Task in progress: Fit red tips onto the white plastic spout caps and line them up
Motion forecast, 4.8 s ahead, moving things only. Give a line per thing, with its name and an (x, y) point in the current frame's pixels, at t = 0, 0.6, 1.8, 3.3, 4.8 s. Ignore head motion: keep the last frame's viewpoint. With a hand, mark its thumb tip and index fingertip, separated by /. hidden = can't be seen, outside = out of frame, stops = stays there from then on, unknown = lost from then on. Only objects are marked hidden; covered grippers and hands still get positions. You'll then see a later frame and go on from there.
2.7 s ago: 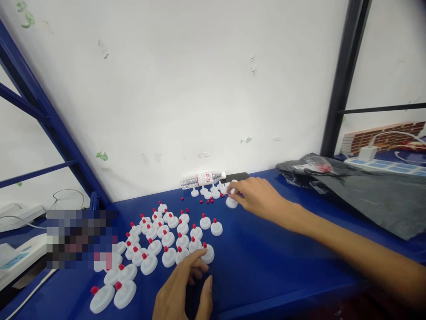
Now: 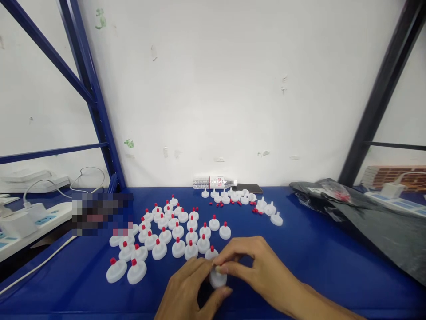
white plastic spout cap: (218, 277) (230, 261) (227, 258) stops
white plastic spout cap: hidden hidden (206, 230) (208, 262) (223, 213)
small red tip: (217, 265) (231, 250) (228, 248) stops
small red tip: hidden hidden hidden (216, 242) (223, 207)
left hand: (223, 288)/(223, 265) (215, 279)/(225, 270) (204, 265)/(191, 228) (213, 267)/(212, 247) (211, 247)/(219, 244)
right hand: (217, 268)/(212, 269) (225, 256)/(223, 257) (212, 219)/(211, 223) (212, 250)/(216, 245) (219, 209)/(216, 207)

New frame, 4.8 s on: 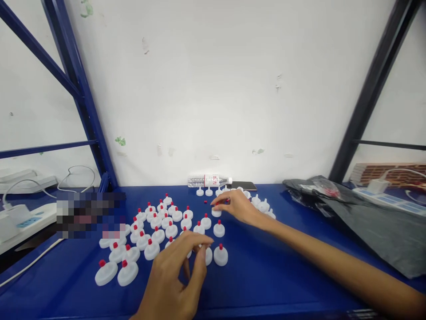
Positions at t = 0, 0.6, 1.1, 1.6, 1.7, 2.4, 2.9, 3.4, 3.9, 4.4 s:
white plastic spout cap: hidden (221, 196) (204, 208) (200, 207) (198, 208) (196, 196) (199, 196) (211, 191) (223, 209) (218, 212)
small red tip: (216, 205) (226, 205) stops
small red tip: hidden hidden hidden (217, 199) (217, 199) (212, 186) (207, 188) (213, 184) (223, 203) (219, 206)
left hand: (203, 246)/(212, 243) (197, 200)/(200, 203) (206, 200)/(199, 190) (200, 199)/(199, 208) (195, 197)/(196, 212) (201, 198)/(194, 189) (203, 198)/(197, 187) (203, 194)/(194, 183) (198, 196)/(199, 191) (198, 197)/(199, 194)
right hand: (213, 208)/(210, 206) (218, 192)/(221, 192) (203, 198)/(204, 200) (217, 198)/(216, 199) (218, 201)/(217, 201) (212, 190)/(209, 191) (204, 190)/(201, 191) (212, 183)/(212, 188) (220, 207)/(222, 208) (223, 185)/(222, 184)

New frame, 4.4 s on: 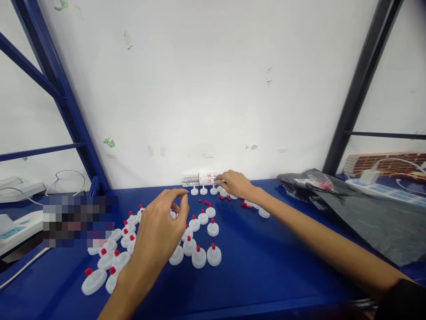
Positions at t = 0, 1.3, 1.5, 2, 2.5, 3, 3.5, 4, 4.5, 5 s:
white plastic spout cap: (222, 188) (183, 197) (183, 198) (185, 199) (185, 195) (192, 197) (192, 212) stops
white plastic spout cap: (204, 190) (204, 190) (204, 190) (204, 190) hidden hidden hidden (202, 191) (174, 196) (181, 199)
small red tip: hidden (222, 195) (221, 196) (202, 173) (188, 187) (194, 190) (190, 205) stops
left hand: (186, 197)/(188, 194) (188, 195)/(186, 192) (190, 196)/(186, 193) (192, 199)/(186, 189) (192, 196)/(186, 181) (187, 196)/(183, 182) (184, 197)/(186, 192) (181, 198)/(184, 193) (184, 194)/(182, 186) (189, 198)/(183, 191)
right hand: (216, 183)/(215, 182) (223, 196)/(223, 196) (224, 198)/(223, 199) (204, 176)/(198, 175) (189, 189)/(188, 188) (192, 193)/(190, 191) (193, 211)/(190, 205) (199, 185)/(200, 180) (177, 186)/(178, 190) (205, 205)/(209, 202)

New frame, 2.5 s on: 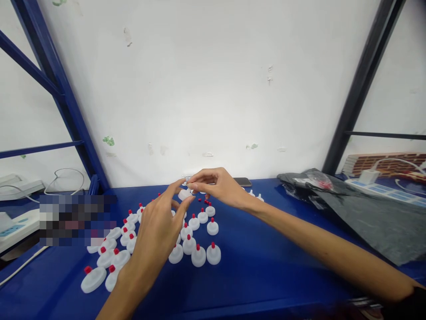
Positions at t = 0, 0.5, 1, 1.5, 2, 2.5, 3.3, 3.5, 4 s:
white plastic spout cap: (186, 194) (193, 196) (192, 211) stops
white plastic spout cap: hidden hidden hidden (203, 190) (176, 194) (182, 197) (179, 198) (178, 197) (173, 191)
small red tip: (189, 186) (194, 188) (190, 203) stops
small red tip: hidden hidden hidden hidden (199, 202) (204, 199) (178, 189) (174, 187) (176, 179)
left hand: (192, 195)/(187, 180) (187, 194)/(183, 181) (184, 196)/(186, 191) (181, 196)/(185, 192) (184, 192)/(183, 184) (189, 196)/(183, 190) (188, 195)/(182, 194) (187, 193)/(181, 194) (182, 188)/(177, 183)
right hand: (190, 188)/(188, 187) (193, 192)/(190, 190) (193, 210)/(190, 204) (199, 184)/(200, 179) (177, 185)/(178, 188) (205, 203)/(209, 201) (183, 192)/(180, 189) (179, 191)/(178, 190) (178, 183)/(177, 180)

